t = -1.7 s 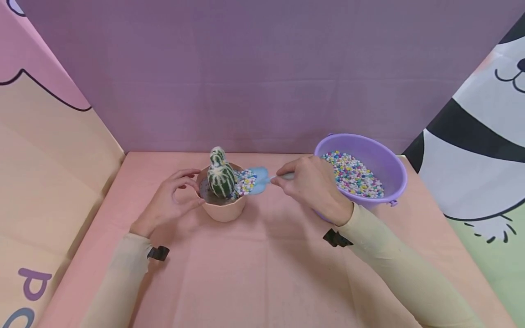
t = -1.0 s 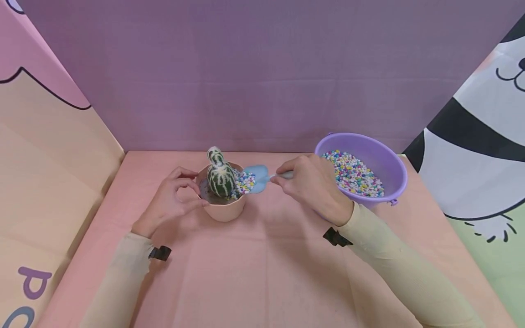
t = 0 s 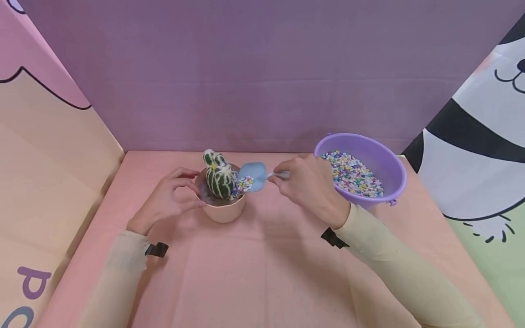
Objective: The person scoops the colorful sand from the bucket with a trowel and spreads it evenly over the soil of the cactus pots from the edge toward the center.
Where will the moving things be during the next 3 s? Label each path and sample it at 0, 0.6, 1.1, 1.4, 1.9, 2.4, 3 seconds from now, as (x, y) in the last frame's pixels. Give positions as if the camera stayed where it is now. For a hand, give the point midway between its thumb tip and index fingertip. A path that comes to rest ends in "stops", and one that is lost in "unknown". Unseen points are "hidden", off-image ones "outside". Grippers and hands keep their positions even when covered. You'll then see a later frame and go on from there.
right hand: (281, 175) (278, 176) (278, 176) (279, 180) (285, 184) (285, 188) (291, 189)

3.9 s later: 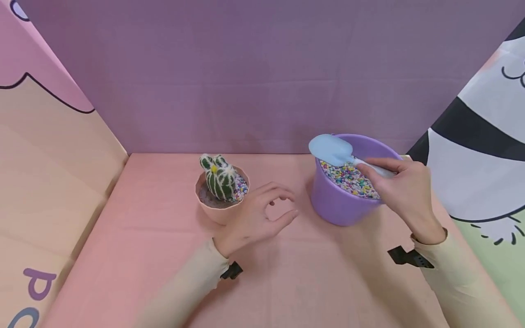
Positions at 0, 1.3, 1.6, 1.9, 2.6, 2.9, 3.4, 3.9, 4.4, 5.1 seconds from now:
light blue trowel: (348, 158) (373, 179) (364, 176) (363, 177) (372, 177) (375, 178) (378, 174) (374, 175) (373, 177) (353, 184)
left hand: (305, 207) (340, 181) (339, 181) (339, 181) (339, 180) (338, 180) (339, 180) (339, 179) (331, 182) (298, 198)
right hand: (366, 165) (386, 179) (374, 176) (375, 177) (389, 179) (397, 183) (400, 182) (397, 183) (396, 184) (379, 190)

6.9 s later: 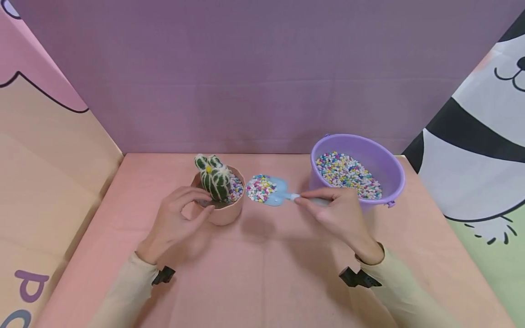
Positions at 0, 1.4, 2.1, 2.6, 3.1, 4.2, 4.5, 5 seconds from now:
light blue trowel: (285, 194) (261, 189) (262, 188) (261, 187) (261, 187) (264, 183) (262, 182) (260, 182)
left hand: (224, 202) (214, 204) (215, 206) (214, 206) (217, 208) (217, 207) (214, 207) (219, 211)
right hand: (306, 197) (279, 189) (280, 189) (284, 185) (284, 185) (286, 181) (283, 181) (280, 182)

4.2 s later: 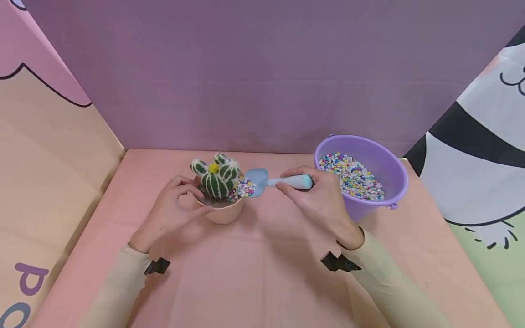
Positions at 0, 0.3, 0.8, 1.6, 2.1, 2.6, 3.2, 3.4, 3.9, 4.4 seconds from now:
light blue trowel: (267, 182) (266, 182) (263, 182) (263, 180) (262, 179) (265, 179) (269, 190) (271, 192) (284, 190) (318, 180)
left hand: (220, 205) (216, 205) (221, 209) (213, 202) (217, 208) (221, 210) (219, 207) (215, 206) (227, 215) (268, 217)
right hand: (289, 181) (286, 181) (283, 182) (282, 184) (282, 184) (285, 188) (292, 196) (291, 194) (303, 195) (335, 185)

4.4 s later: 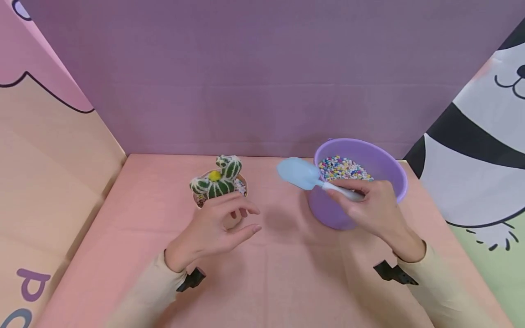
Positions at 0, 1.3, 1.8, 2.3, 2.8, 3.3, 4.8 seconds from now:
light blue trowel: (317, 182) (386, 180) (368, 175) (356, 180) (371, 178) (377, 176) (355, 189)
left hand: (268, 220) (339, 188) (340, 190) (341, 190) (341, 190) (341, 189) (307, 190)
right hand: (335, 188) (398, 181) (382, 178) (370, 181) (390, 180) (398, 179) (377, 191)

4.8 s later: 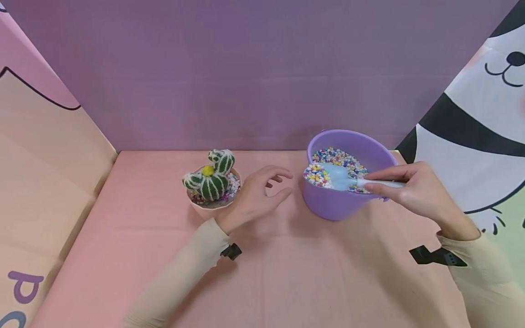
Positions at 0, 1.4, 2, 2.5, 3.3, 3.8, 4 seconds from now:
light blue trowel: (349, 181) (312, 191) (305, 191) (298, 191) (282, 190) (270, 189) (268, 188)
left hand: (301, 183) (262, 197) (251, 200) (227, 204) (201, 191) (206, 190) (205, 192)
right hand: (370, 182) (335, 190) (328, 191) (320, 191) (303, 191) (289, 187) (285, 186)

